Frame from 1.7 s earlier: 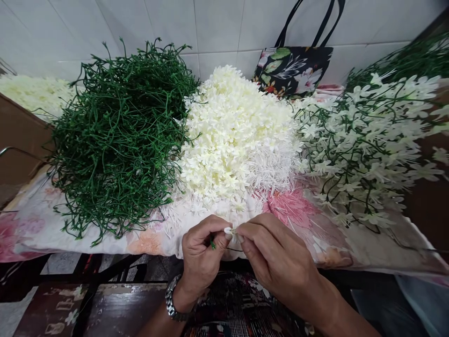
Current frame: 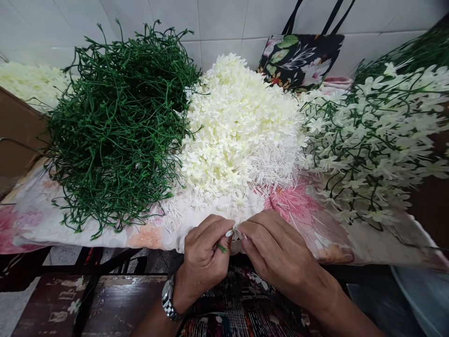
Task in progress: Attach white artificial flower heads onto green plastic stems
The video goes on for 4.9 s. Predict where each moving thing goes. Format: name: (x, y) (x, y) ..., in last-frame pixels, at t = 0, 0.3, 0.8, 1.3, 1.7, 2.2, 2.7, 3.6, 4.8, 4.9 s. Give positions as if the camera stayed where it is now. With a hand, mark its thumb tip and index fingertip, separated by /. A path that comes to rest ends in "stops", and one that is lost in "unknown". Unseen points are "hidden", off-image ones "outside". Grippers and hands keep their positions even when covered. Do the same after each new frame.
green plastic stem with white flowers: (227, 245) (226, 243) (229, 246) (228, 244) (233, 243) (240, 237) (239, 240) (239, 241) (240, 246) (241, 246)
white flower head: (232, 233) (231, 231) (234, 233) (235, 231) (243, 225) (234, 226) (241, 223) (235, 217) (238, 218) (239, 217)
left hand: (224, 233)/(239, 230) (227, 228)/(237, 232) (231, 230)/(241, 237) (233, 231)/(236, 239) (228, 231)/(241, 234) (237, 228)/(245, 214) (236, 220)/(242, 225) (235, 216)/(242, 229) (233, 221)/(235, 228) (233, 222)/(235, 229)
right hand: (249, 233)/(239, 242) (244, 235)/(240, 245) (247, 231)/(241, 240) (240, 243)/(236, 226) (253, 225)/(251, 230) (245, 227)/(240, 231) (251, 222)/(248, 229) (246, 215)/(242, 223) (248, 223)/(242, 214) (250, 223)/(243, 213)

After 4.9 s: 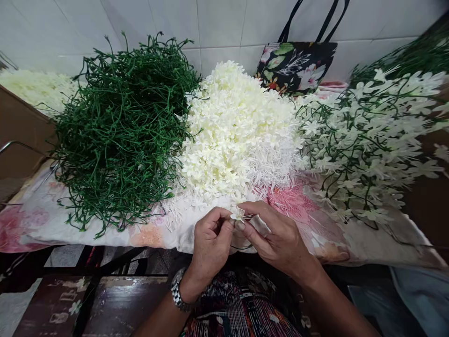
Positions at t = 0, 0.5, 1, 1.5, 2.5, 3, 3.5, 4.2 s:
right hand: (247, 221)/(240, 211) (245, 220)/(242, 224) (246, 218)/(243, 227) (243, 217)/(239, 226) (241, 215)/(237, 224) (250, 220)/(242, 225) (242, 216)/(239, 226) (250, 220)/(244, 218)

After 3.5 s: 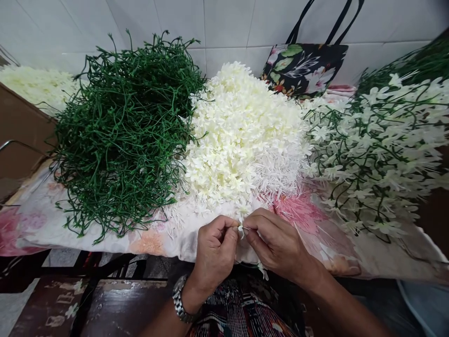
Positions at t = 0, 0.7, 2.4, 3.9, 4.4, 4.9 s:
white flower head: hidden hidden hidden (229, 217) (243, 234) (240, 229)
left hand: (236, 227)/(238, 237) (237, 227)/(239, 238) (213, 216)/(218, 211) (230, 215)/(223, 219) (238, 227)/(241, 230) (238, 230)/(237, 223)
right hand: (249, 226)/(246, 237) (258, 232)/(252, 230) outside (286, 224)/(282, 227) (254, 237)/(250, 244) (258, 237)/(255, 244)

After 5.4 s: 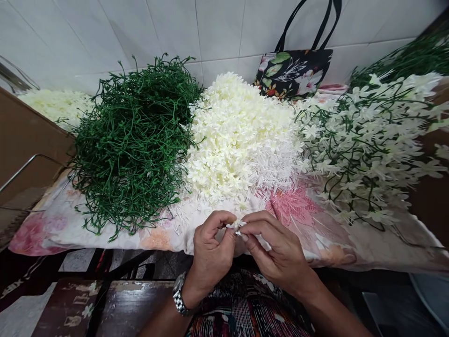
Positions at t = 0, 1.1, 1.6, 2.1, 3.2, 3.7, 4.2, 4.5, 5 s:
white flower head: (237, 227) (241, 232) (242, 234) (234, 234) hidden hidden hidden (259, 211) (235, 227)
green plastic stem: hidden hidden hidden hidden hidden hidden (174, 195) (208, 228) (226, 234)
left hand: (230, 228)/(237, 224) (235, 230)/(241, 234) (235, 232)/(243, 238) (234, 229)/(232, 235) (141, 197)/(142, 189) (136, 181)/(146, 189) (170, 197)/(174, 203) (207, 215)/(205, 222) (228, 227)/(223, 232)
right hand: (248, 233)/(241, 236) (250, 230)/(244, 236) (250, 232)/(243, 239) (233, 248)/(235, 219) unknown

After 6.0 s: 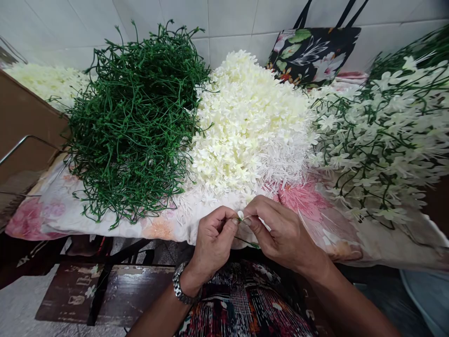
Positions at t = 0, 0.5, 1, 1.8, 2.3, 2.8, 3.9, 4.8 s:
white flower head: (241, 215) (239, 214) (237, 213) (239, 217) (238, 215) (237, 213) (214, 228) (248, 205)
green plastic stem: (240, 234) (238, 233) (238, 231) (237, 230) (239, 230) (238, 228) (237, 228) (244, 207)
left hand: (238, 219)/(237, 228) (238, 218)/(236, 228) (238, 218)/(235, 228) (234, 217)/(234, 227) (235, 218)/(235, 227) (232, 217)/(233, 227) (235, 228)/(236, 224) (240, 205)/(255, 202)
right hand: (250, 216)/(248, 226) (247, 214)/(245, 223) (245, 213)/(243, 221) (244, 219)/(240, 219) (247, 216)/(244, 223) (245, 214)/(240, 219) (254, 226)/(246, 232) (280, 197)/(276, 203)

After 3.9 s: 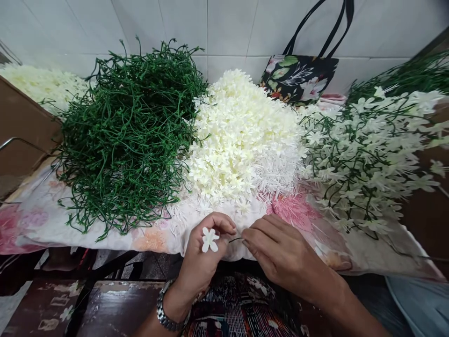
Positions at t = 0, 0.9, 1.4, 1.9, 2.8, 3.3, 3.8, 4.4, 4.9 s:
white flower head: (210, 240) (243, 215) (227, 216) (231, 217) (224, 214) (225, 219) (221, 223) stops
green plastic stem: (233, 240) (239, 218) (231, 217) (237, 218) (236, 210) (237, 212) (232, 216) stops
white flower head: hidden hidden (246, 212) (252, 217) (254, 212) (256, 215) (249, 218) stops
left hand: (231, 239)/(232, 235) (236, 216)/(250, 213) (242, 213)/(243, 215) (253, 217)/(248, 218) (254, 211)/(249, 214) (256, 213)/(255, 216) (250, 215)/(249, 217) (249, 215)/(245, 216) (248, 215)/(243, 215)
right hand: (250, 237)/(242, 243) (274, 207)/(270, 214) (274, 210)/(266, 211) (273, 211)/(271, 212) (263, 214)/(262, 213) (266, 219)/(264, 215) (258, 222)/(255, 221) (256, 222)/(252, 218) (254, 222)/(248, 219)

